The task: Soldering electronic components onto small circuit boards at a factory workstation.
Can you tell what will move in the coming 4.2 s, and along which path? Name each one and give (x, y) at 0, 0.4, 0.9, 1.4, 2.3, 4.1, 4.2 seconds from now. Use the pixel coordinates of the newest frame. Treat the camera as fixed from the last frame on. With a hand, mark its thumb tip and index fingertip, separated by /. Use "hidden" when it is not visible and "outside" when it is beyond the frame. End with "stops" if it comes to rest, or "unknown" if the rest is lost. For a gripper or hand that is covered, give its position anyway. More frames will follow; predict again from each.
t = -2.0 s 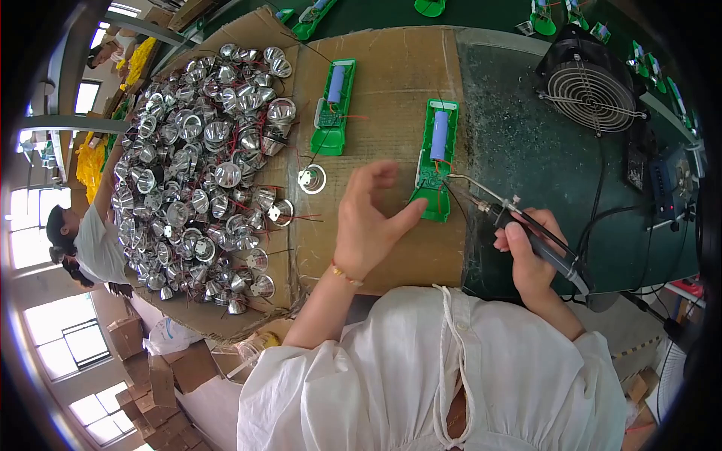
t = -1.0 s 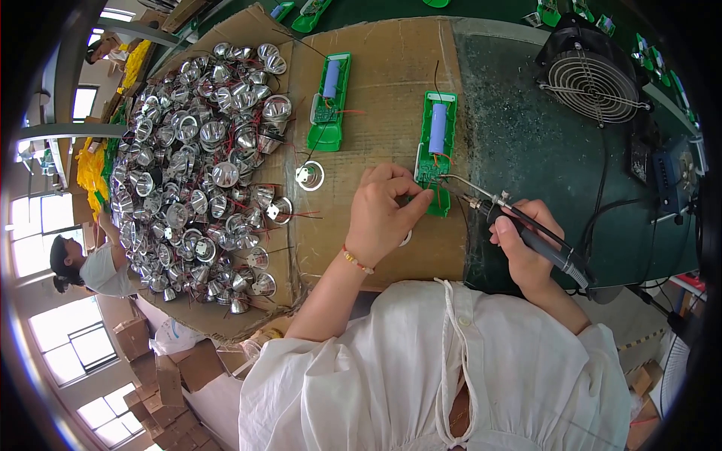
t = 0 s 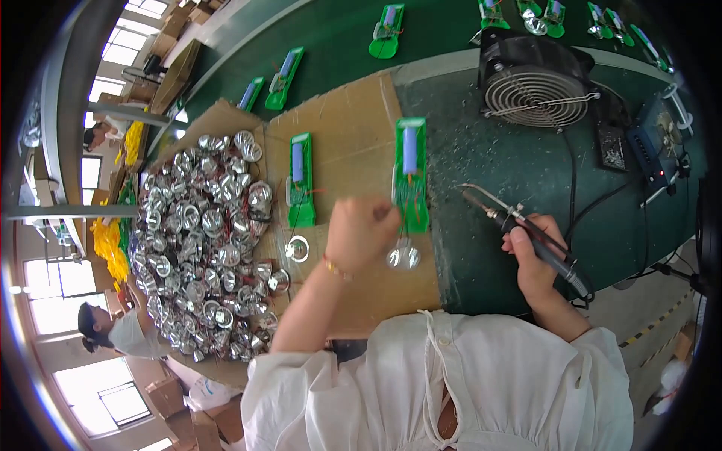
soldering iron: (537, 245) (524, 244) (517, 231) (531, 212) (532, 199) (521, 195) (521, 195)
green housing with battery: (411, 173) (469, 18) stops
green housing with battery: (387, 30) (385, 34) (354, 99) (354, 252) stops
silver LED reflector: (403, 257) (447, 51) stops
left hand: (393, 211)/(388, 216) (398, 34)/(369, 27) (359, 134)/(344, 104) (214, 450)/(282, 242) unknown
right hand: (515, 229)/(520, 224) (493, 231)/(500, 227) (490, 221)/(496, 218) (510, 203)/(512, 203) (505, 187)/(510, 191) (492, 186)/(494, 187) (491, 186)/(495, 188)

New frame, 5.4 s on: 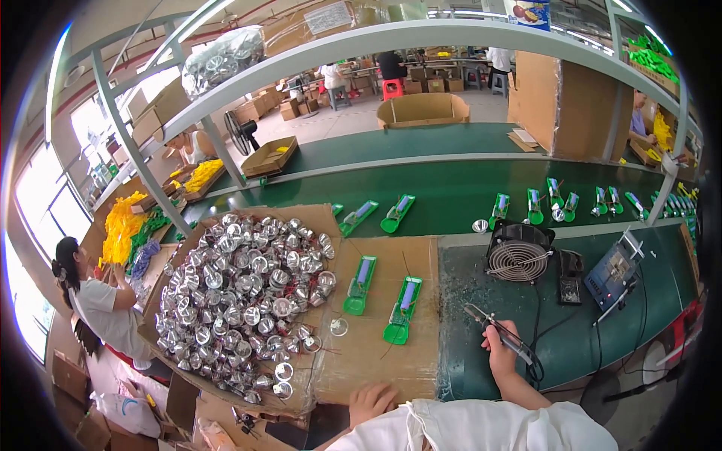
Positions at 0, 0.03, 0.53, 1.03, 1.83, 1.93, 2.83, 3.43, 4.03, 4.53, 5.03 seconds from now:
soldering iron: (508, 337) (507, 337) (510, 340) (514, 339) (515, 340) (512, 344) (481, 346) (503, 345) (510, 324) stops
green housing with battery: (403, 309) (403, 309) (406, 302) (419, 309) stops
left hand: (391, 399)/(393, 386) (392, 400)/(393, 387) (413, 344)/(412, 320) (374, 341)/(362, 329) (374, 348)/(369, 346) (379, 346)/(376, 341) (409, 335)/(408, 333) (411, 335)/(412, 334) (422, 341)/(414, 332) (420, 344)/(413, 344) (409, 346)/(405, 344)
right hand: (491, 326)/(493, 327) (490, 326)/(493, 327) (494, 330)/(497, 330) (502, 331)/(502, 330) (503, 330)/(503, 328) (498, 336)/(498, 333) (455, 340)/(461, 338) (486, 338)/(488, 334) (497, 316)/(500, 320) (495, 316)/(499, 320) (502, 316)/(501, 317)

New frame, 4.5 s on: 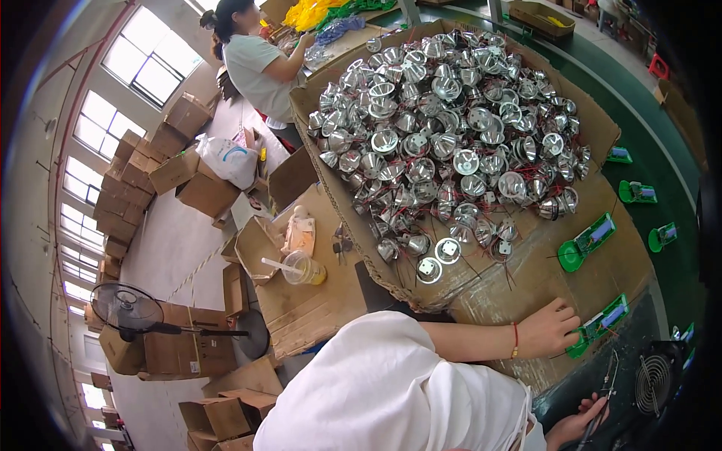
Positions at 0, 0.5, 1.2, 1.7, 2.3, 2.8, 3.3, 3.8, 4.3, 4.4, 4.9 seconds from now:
soldering iron: (598, 412) (596, 409) (584, 414) (577, 410) (581, 405) (582, 420) (575, 425) stops
green housing with battery: (598, 325) (598, 325) (598, 325) (598, 325) (598, 325) (598, 325) (634, 327) hidden hidden hidden hidden
green housing with battery: (662, 236) (662, 236) (662, 236) (662, 236) (662, 236) (662, 236) (662, 236) (677, 263) (651, 266) (646, 252) (604, 224)
silver LED reflector: hidden hidden hidden (590, 332) (586, 343) (589, 344) (607, 347) (690, 312) stops
small white plastic piece: hidden hidden hidden hidden hidden hidden hidden hidden (674, 264) (667, 238) (628, 204)
left hand: (562, 346)/(561, 340) (558, 341)/(559, 336) (572, 322)/(571, 317) (570, 329)/(567, 325) (572, 324)/(564, 320) (570, 323)/(563, 317) (585, 313)/(578, 310) (659, 267)/(658, 243) (606, 300)/(603, 286) (616, 277)/(615, 259) (622, 215)/(609, 190)
right hand: (607, 395)/(600, 395) (604, 397)/(601, 393) (586, 400)/(591, 397) (577, 385)/(581, 385) (582, 379)/(583, 379) (587, 399)/(588, 397) (580, 406)/(582, 406) (578, 400)/(579, 401) stops

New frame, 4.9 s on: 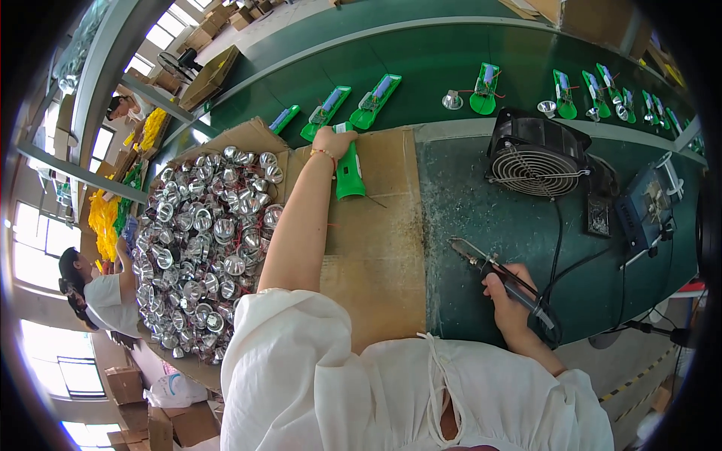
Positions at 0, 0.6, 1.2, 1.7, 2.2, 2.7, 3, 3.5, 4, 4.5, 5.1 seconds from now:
soldering iron: (514, 290) (516, 286) (515, 290) (514, 288) (515, 289) (516, 292) (514, 288) (517, 286) (533, 271) (536, 273) (484, 318)
green housing with battery: (347, 163) (383, 244) (386, 258) stops
small white plastic piece: (342, 127) (349, 127) (349, 127) (351, 125) (353, 124) (355, 123) (383, 209) stops
left hand: (356, 135)/(334, 134) (399, 227)/(385, 188) (354, 130)/(352, 124) (357, 132)/(357, 126) (362, 130)/(351, 120) (354, 125)/(354, 120) (372, 207)/(371, 207) (382, 210)/(378, 206) (381, 217)/(370, 215) (297, 299)/(291, 286) (375, 285)/(372, 290)
right hand: (488, 276)/(495, 272) (495, 274)/(499, 269) (498, 281)/(502, 278) (498, 280)/(503, 277) (496, 280)/(500, 278) (494, 280)/(498, 278) (493, 278)/(497, 273) (497, 274)/(500, 269) (519, 262)/(516, 255) (520, 262)/(518, 256) (453, 310)/(462, 302)

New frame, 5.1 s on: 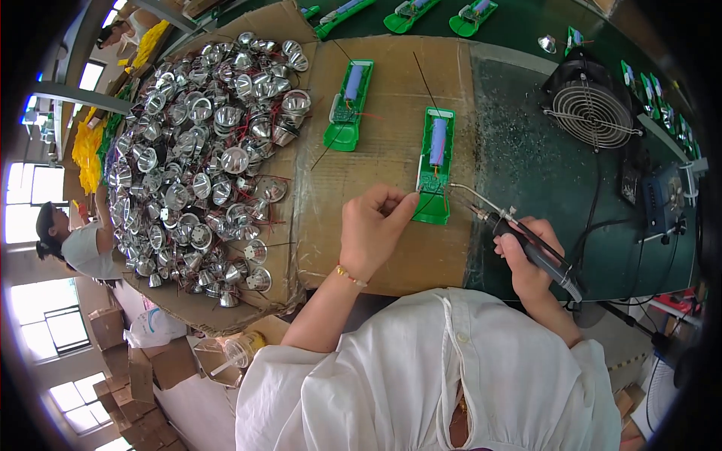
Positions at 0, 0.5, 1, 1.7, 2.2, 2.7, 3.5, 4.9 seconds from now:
soldering iron: (534, 251) (520, 239) (530, 238) (528, 247) (537, 246) (560, 236) (553, 240) (542, 254)
green housing with battery: (434, 166) (434, 166) (434, 166) (434, 166) (434, 166) (464, 134) (500, 21) (570, 45)
silver LED reflector: hidden hidden hidden hidden hidden (454, 184) (535, 32) (548, 48)
left hand: (412, 196)/(404, 203) (414, 197)/(407, 204) (414, 197)/(407, 204) (422, 203)/(415, 203) (421, 202)/(414, 203) (425, 174)/(416, 183) (464, 42)/(458, 46) (422, 197)/(417, 193)
right hand: (502, 237)/(510, 230) (491, 225)/(498, 220) (501, 222)/(505, 215) (496, 231)/(502, 225) (510, 228)/(514, 221) (542, 220)/(546, 216) (528, 221)/(534, 220) (513, 241)/(521, 233)

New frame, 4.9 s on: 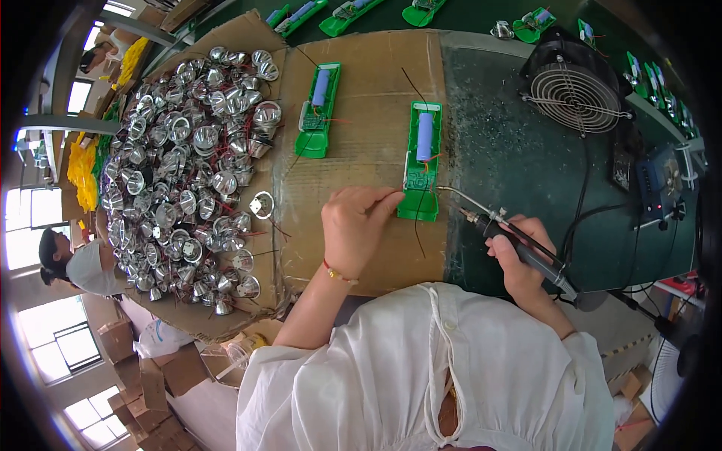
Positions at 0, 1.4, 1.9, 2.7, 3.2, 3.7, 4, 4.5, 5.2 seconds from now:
soldering iron: (525, 250) (529, 242) (531, 243) (515, 237) (528, 239) (538, 230) (532, 232) (547, 223) (557, 229)
green housing with battery: (421, 161) (421, 161) (421, 161) (421, 161) (421, 161) (477, 75) (525, 18) stops
green housing with battery: (423, 11) (423, 11) (423, 11) (423, 11) (423, 11) (423, 11) (423, 11) (419, 118) (412, 164)
silver LED reflector: (262, 205) (262, 205) (262, 205) (262, 205) (262, 205) (262, 205) (262, 205) (262, 205) (328, 241)
left hand: (397, 198)/(392, 194) (413, 193)/(406, 197) (415, 199)/(407, 197) (409, 195)/(402, 202) (407, 195)/(400, 201) (454, 93)/(442, 100) outside (398, 156)/(390, 168) (332, 213)/(329, 207)
right hand: (494, 237)/(503, 229) (500, 226)/(504, 217) (501, 226)/(505, 221) (482, 224)/(489, 216) (503, 224)/(507, 216) (512, 212)/(516, 210) (503, 215)/(513, 214) (525, 206)/(527, 202) (532, 206)/(532, 199)

